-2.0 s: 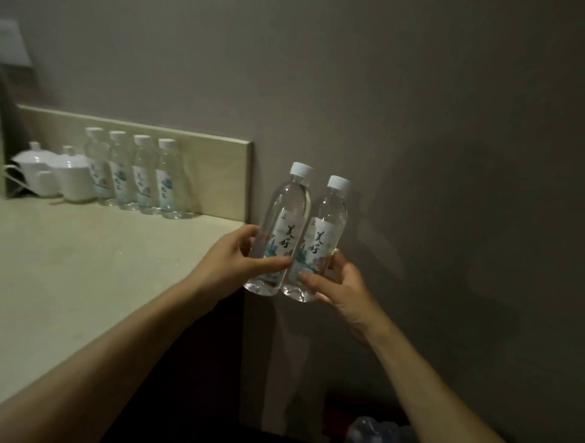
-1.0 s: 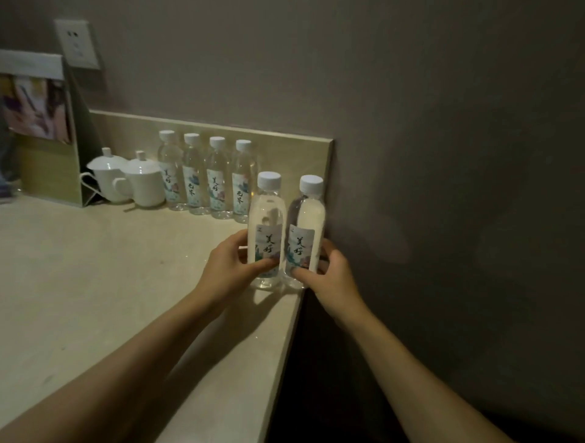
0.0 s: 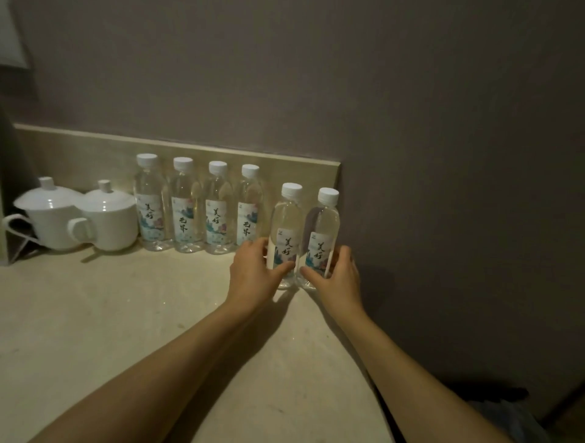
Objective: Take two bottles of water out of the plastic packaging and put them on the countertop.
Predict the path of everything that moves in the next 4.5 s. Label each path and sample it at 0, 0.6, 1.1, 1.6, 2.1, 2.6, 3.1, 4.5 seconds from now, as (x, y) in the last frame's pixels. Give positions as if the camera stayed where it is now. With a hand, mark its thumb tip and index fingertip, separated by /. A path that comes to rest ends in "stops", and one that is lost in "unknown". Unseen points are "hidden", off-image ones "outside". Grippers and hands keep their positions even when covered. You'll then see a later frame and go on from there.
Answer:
clear water bottle with white cap: (286, 237) (285, 228) (284, 219) (280, 215) (278, 212) (278, 213) (280, 212) hidden
clear water bottle with white cap: (319, 240) (316, 230) (312, 221) (307, 217) (306, 214) (306, 215) (307, 215) hidden
left hand: (297, 260)/(280, 245) (293, 248)/(276, 239) (291, 239)/(272, 247) (284, 231)/(269, 240) (284, 232)/(272, 239) (283, 232)/(270, 241) (291, 239)/(281, 248) (575, 422)/(566, 434)
right hand: (300, 271)/(323, 258) (298, 254)/(319, 247) (298, 246)/(319, 239) (295, 240)/(315, 233) (293, 238)/(313, 232) (295, 239)/(312, 232) (304, 239)/(322, 232) outside

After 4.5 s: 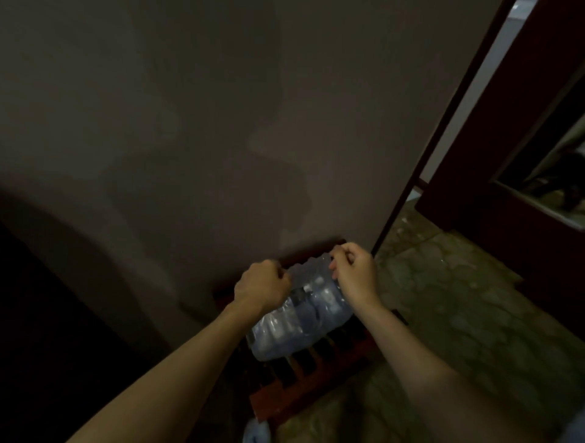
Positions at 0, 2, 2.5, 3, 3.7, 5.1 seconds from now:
clear water bottle with white cap: hidden hidden hidden (288, 321) (308, 293) hidden
clear water bottle with white cap: hidden hidden (303, 314) (315, 302) (322, 278) outside
left hand: (286, 272)/(281, 285) (287, 341)/(283, 342) unknown
right hand: (336, 248)/(332, 262) (291, 316)/(292, 321) (299, 313)/(304, 315) (310, 290)/(316, 308) (308, 262)/(313, 280) outside

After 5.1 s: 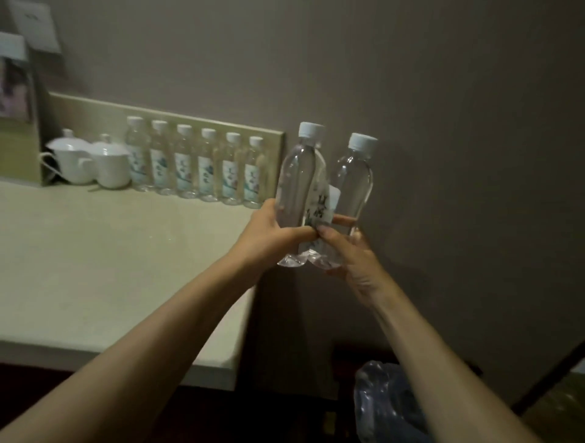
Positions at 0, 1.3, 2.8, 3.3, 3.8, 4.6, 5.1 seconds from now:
clear water bottle with white cap: (300, 195) (104, 178) (136, 159) (140, 160) (141, 160) (140, 160) (136, 159)
clear water bottle with white cap: (342, 201) (155, 188) (178, 172) stops
left hand: (317, 235)/(302, 211) (122, 199)/(110, 174) (142, 176)/(137, 166) (146, 176)/(141, 165) (147, 177)/(140, 167) (146, 176)/(140, 166) (143, 175)/(137, 165)
right hand: (318, 230)/(322, 221) (122, 207)/(148, 195) (151, 183)/(182, 180) (154, 181)/(187, 179) (153, 183)/(186, 179) (146, 182)/(180, 180) (150, 185)/(188, 183)

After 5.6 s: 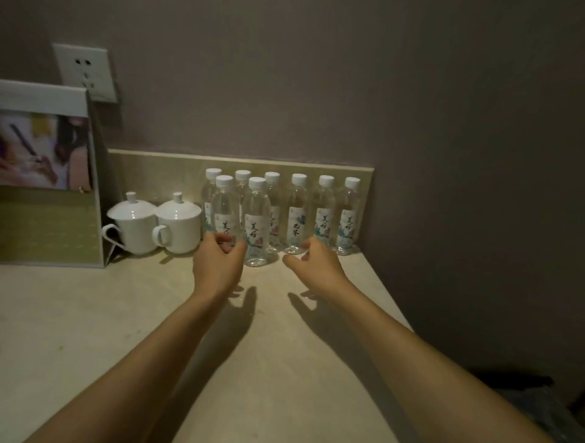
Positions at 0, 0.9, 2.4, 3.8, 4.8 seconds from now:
left hand: (244, 237)/(236, 239) outside (542, 430)/(548, 441) outside outside
right hand: (283, 254)/(299, 246) outside (553, 439)/outside outside (577, 424)/outside

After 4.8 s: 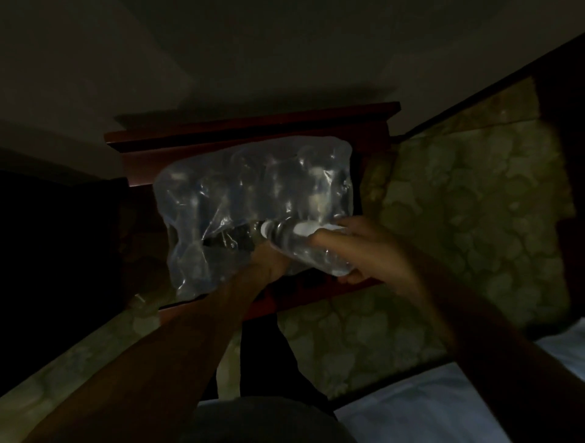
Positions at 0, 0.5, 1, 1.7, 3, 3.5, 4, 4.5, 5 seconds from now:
clear water bottle with white cap: hidden hidden (306, 209) (234, 284) (264, 321) (292, 284) (283, 299) outside hidden
clear water bottle with white cap: (309, 244) (410, 228) (392, 248) (309, 293) (322, 367) (336, 327) (345, 323) (305, 417) hidden
clear plastic bottle packaging: (254, 210) (254, 210) (254, 210) (242, 213) (241, 222) (260, 205) (313, 210) stops
right hand: (302, 237)/(316, 243) (414, 226)/(410, 236) (410, 247)/(401, 252) (316, 294)/(320, 304) (320, 381)/(329, 358) (334, 335)/(338, 327) (345, 322)/(341, 321) outside/(307, 401) unknown

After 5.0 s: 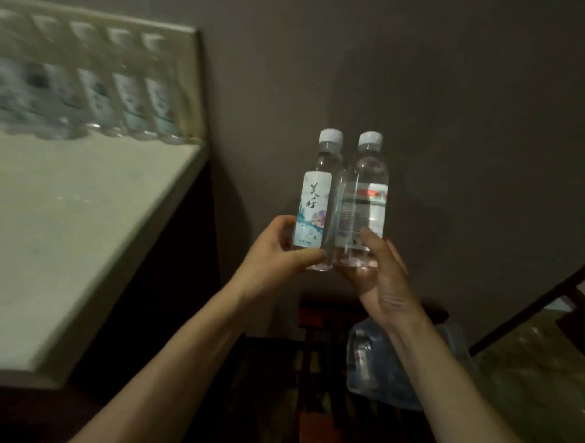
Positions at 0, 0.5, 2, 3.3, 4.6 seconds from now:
clear water bottle with white cap: (319, 201) (67, 91) (56, 103) (66, 90) (75, 90)
clear water bottle with white cap: (363, 201) (126, 85) (93, 109) (104, 96) (117, 98)
left hand: (322, 259)/(312, 228) (85, 161)/(72, 126) (60, 139)/(51, 120) (69, 117)/(56, 125) (75, 114)/(63, 120)
right hand: (356, 223)/(347, 218) (88, 124)/(140, 116) (58, 141)/(102, 121) (77, 117)/(123, 113) (93, 116)/(137, 112)

